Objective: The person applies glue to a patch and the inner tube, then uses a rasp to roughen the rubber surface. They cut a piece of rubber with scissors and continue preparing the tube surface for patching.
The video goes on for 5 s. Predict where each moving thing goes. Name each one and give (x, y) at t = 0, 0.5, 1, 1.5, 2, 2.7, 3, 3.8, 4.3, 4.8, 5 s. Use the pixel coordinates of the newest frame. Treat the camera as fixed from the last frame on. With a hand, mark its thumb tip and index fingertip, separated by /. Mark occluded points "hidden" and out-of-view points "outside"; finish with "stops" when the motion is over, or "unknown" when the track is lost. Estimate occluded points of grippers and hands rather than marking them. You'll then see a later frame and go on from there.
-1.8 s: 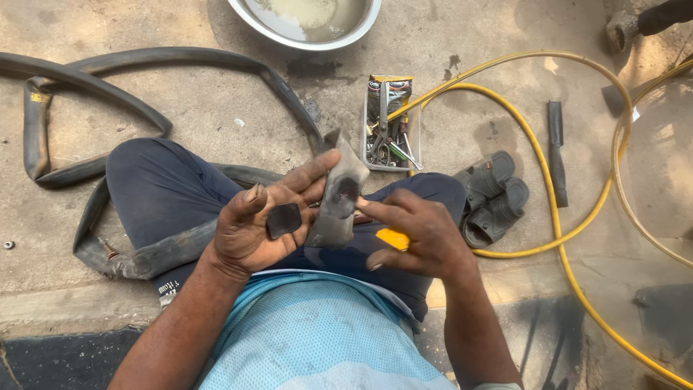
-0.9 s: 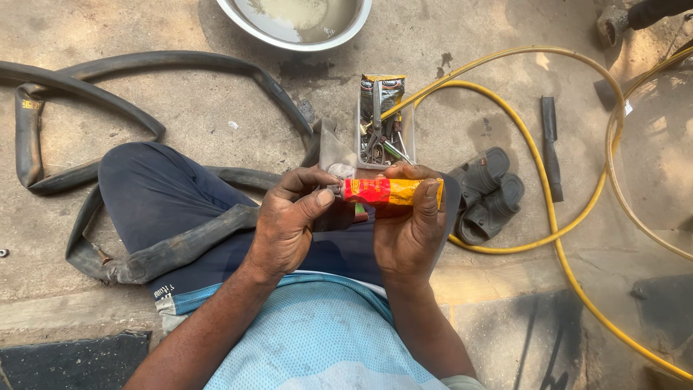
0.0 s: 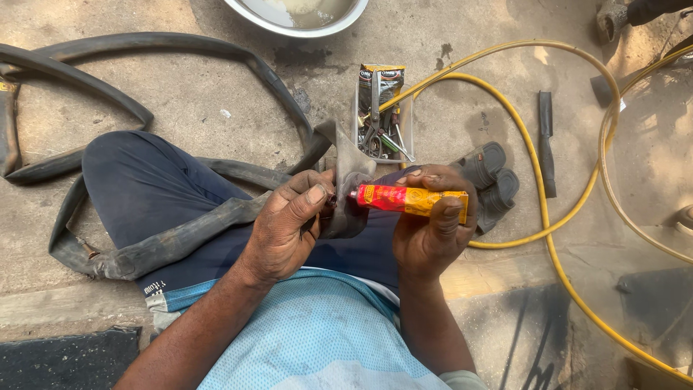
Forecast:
black rubber inner tube: (349, 182) (347, 185) (345, 169) (340, 182) (346, 166) (340, 183) (332, 181) (355, 175) (374, 171) (369, 151) (368, 152)
red and yellow glue tube: (409, 202) (428, 207) (400, 207) (450, 209) (367, 233) (382, 231) (425, 208) (409, 236) (427, 245) (424, 168) (415, 178)
small black glue cap: (330, 200) (329, 194) (341, 197) hidden hidden hidden hidden hidden (403, 271) (366, 172) (352, 176)
left hand: (314, 191)/(328, 199) (311, 189)/(328, 188) (331, 199)/(335, 190) (317, 203)/(315, 139) (326, 209)/(320, 138) (319, 204)/(314, 134) (305, 198)/(305, 126) (301, 150)/(338, 128) (300, 163)/(357, 126) (334, 177)/(355, 163) (342, 180)/(347, 166)
right hand: (453, 211)/(431, 188) (452, 223)/(449, 197) (437, 224)/(419, 201) (439, 195)/(452, 161) (355, 235)/(355, 188) (349, 237)/(345, 188) (390, 211)/(394, 167) (390, 235)/(389, 225) (450, 208)/(434, 201) (505, 142)/(492, 130) (477, 159)/(462, 146)

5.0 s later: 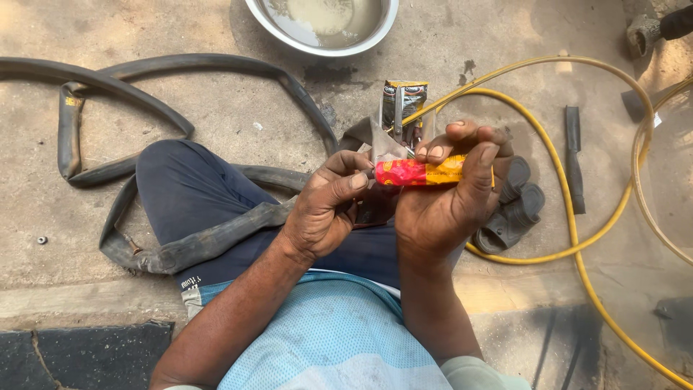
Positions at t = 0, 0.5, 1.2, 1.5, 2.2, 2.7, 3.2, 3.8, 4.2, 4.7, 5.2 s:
black rubber inner tube: (384, 149) (361, 147) (371, 149) (366, 158) (377, 150) (377, 151) (364, 159) (372, 169) (363, 160) (333, 154) (314, 152)
red and yellow glue tube: (429, 171) (407, 182) (381, 213) (376, 222) (413, 193) (416, 191) (356, 258) (349, 261) (332, 259) (385, 242) (441, 232)
black rubber patch: (332, 189) (329, 190) (327, 199) (325, 196) hidden hidden (320, 194) (320, 201) (313, 194) (284, 192) (270, 192)
small black glue cap: (369, 173) (341, 162) hidden hidden (354, 172) (357, 175) hidden hidden hidden hidden (418, 256)
left hand: (360, 177)/(365, 164) (323, 155)/(332, 155) (322, 151)/(338, 148) (319, 153)/(332, 149) (339, 166)/(351, 159) (342, 174)/(358, 158) (281, 155)/(347, 124) (271, 162)/(340, 126) (249, 165)/(327, 119) (232, 155)/(300, 111) (222, 153)/(278, 105)
right hand: (489, 151)/(474, 139) (431, 186)/(441, 146) (399, 222)/(405, 188) (388, 228)/(391, 194) (439, 209)/(443, 173) (451, 196)/(448, 164) (341, 258)/(337, 221) (307, 291)/(323, 209) (297, 283)/(324, 207) (364, 260)/(355, 221) (474, 193)/(450, 189)

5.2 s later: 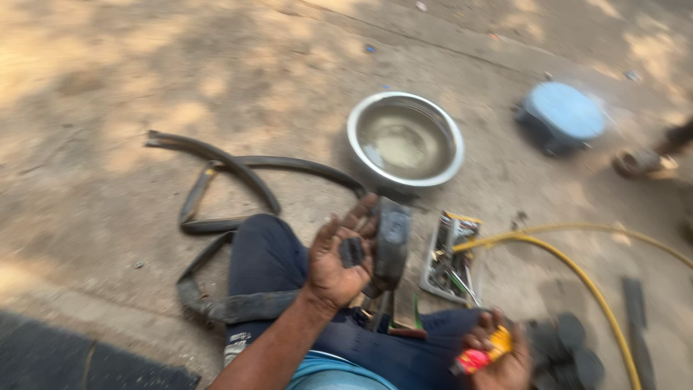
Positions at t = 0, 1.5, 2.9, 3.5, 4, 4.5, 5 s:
black rubber inner tube: (392, 233) (367, 213) (374, 217) (369, 217) (368, 215) (378, 218) (377, 221)
red and yellow glue tube: (483, 352) (549, 347) (649, 361) (623, 356) hidden (535, 271) (524, 273)
black rubber patch: (352, 252) hidden (341, 232) (336, 235) (334, 238) (341, 245) (345, 242)
small black glue cap: (455, 370) hidden hidden (430, 313) (548, 308) hidden hidden
left hand: (334, 215)/(375, 196) (341, 189)/(361, 191) (347, 183)/(370, 184) (346, 185)/(371, 187) (347, 183)/(374, 181) (316, 213)/(353, 195) (342, 186)/(379, 189)
right hand: (521, 321)/(497, 310) (416, 327)/(409, 304) (438, 329)/(441, 293) (433, 321)/(428, 294) (535, 301)/(544, 287) (520, 268)/(523, 266) (467, 270)/(468, 263)

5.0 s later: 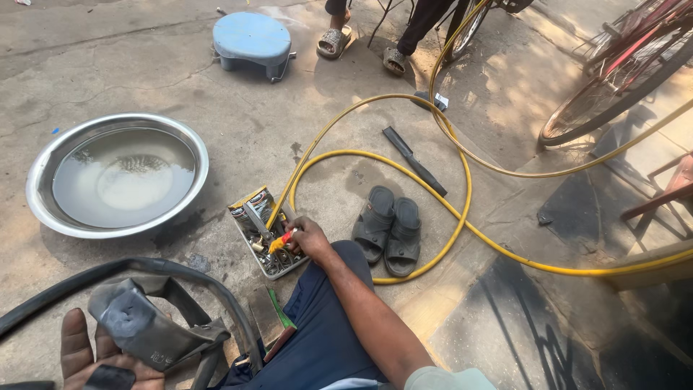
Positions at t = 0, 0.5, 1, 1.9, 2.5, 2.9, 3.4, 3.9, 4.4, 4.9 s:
black rubber inner tube: (130, 316) (136, 314) (132, 317) (200, 316) (212, 300) (219, 294) (221, 306) (204, 303) (208, 312) (208, 326)
red and yellow glue tube: (281, 242) (279, 263) stops
black rubber patch: (110, 378) (124, 370) (115, 380) (166, 384) (191, 377) (200, 370) (214, 366) (211, 380) (246, 333) (290, 269)
left hand: (21, 344)/(98, 283) (40, 329)/(106, 277) (46, 339)/(110, 282) (107, 376)/(162, 300) (177, 363)/(177, 295) (188, 363)/(172, 294) (190, 343)/(186, 286) (139, 356)/(169, 288) (146, 376)/(168, 297) outside/(178, 299)
right hand: (289, 232)/(286, 226) (288, 235)/(295, 230) (276, 237)/(261, 240) outside outside/(195, 347) outside/(200, 359) (208, 366)/(216, 343) (225, 376)/(229, 360) (277, 324)/(277, 318) (301, 292)/(312, 280)

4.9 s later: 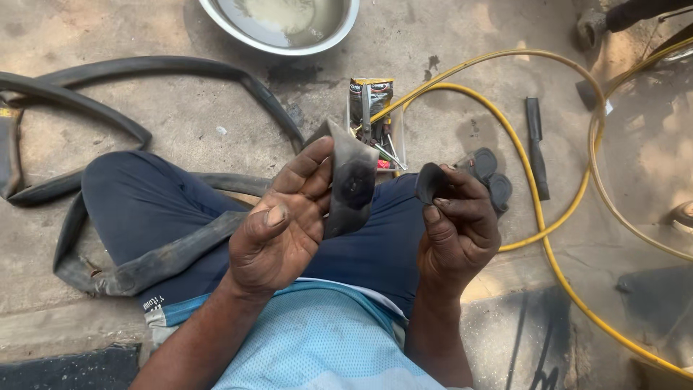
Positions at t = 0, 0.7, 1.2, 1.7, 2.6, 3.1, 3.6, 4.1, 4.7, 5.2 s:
black rubber inner tube: (352, 184) (356, 175) (360, 180) (359, 176) (347, 187) (334, 176) (353, 177) (352, 182) (342, 180) (354, 186)
black rubber patch: (430, 183) (361, 195) (369, 201) (363, 199) (344, 195) (331, 203) (338, 200) (347, 196) (332, 195) (350, 195)
left hand: (281, 214)/(328, 146) (291, 219)/(335, 154) (292, 217)/(338, 154) (295, 220)/(337, 156) (331, 225)/(327, 157) (315, 191)/(326, 190) (330, 211)/(331, 207) (350, 203)/(349, 207) (344, 199)/(345, 194) (341, 217)/(352, 196)
right hand: (427, 210)/(444, 205) (365, 219)/(378, 216) (375, 222)/(391, 219) (365, 217)/(378, 216) (361, 193)/(338, 175) (379, 208)/(345, 163) (340, 195)/(328, 189) (412, 169)/(332, 170) (395, 191)/(332, 180) (423, 187)/(346, 154)

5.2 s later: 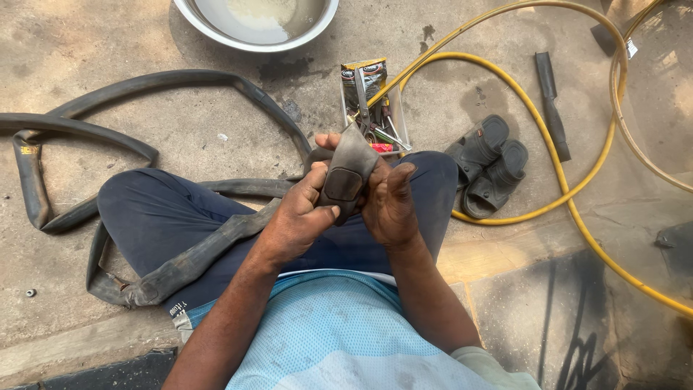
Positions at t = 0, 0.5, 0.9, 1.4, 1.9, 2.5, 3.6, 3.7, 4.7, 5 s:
black rubber inner tube: (346, 173) (354, 173) (357, 173) (362, 177) (355, 175) (377, 178) (325, 169) (325, 170) (236, 156) (218, 162)
black rubber patch: (343, 184) (349, 186) (352, 187) (355, 197) hidden hidden hidden hidden hidden hidden
green-backed sandpaper piece: hidden hidden hidden hidden hidden hidden hidden hidden (330, 204) (356, 181)
left hand: (338, 208)/(349, 183) (332, 196)/(350, 189) (341, 198)/(350, 190) (343, 216)/(361, 201) (342, 198)/(364, 187) (375, 235)/(366, 189) (334, 199)/(325, 161) (335, 197)/(325, 161) (264, 181)/(246, 132) (249, 193)/(229, 134)
right hand: (417, 168)/(335, 140) (426, 163)/(338, 139) (425, 161)/(342, 139) (408, 152)/(343, 141) (417, 117)/(350, 141) (472, 60)/(422, 100) (344, 161)/(327, 157) (345, 161)/(328, 155) (314, 184)/(331, 163) (342, 158)/(339, 146)

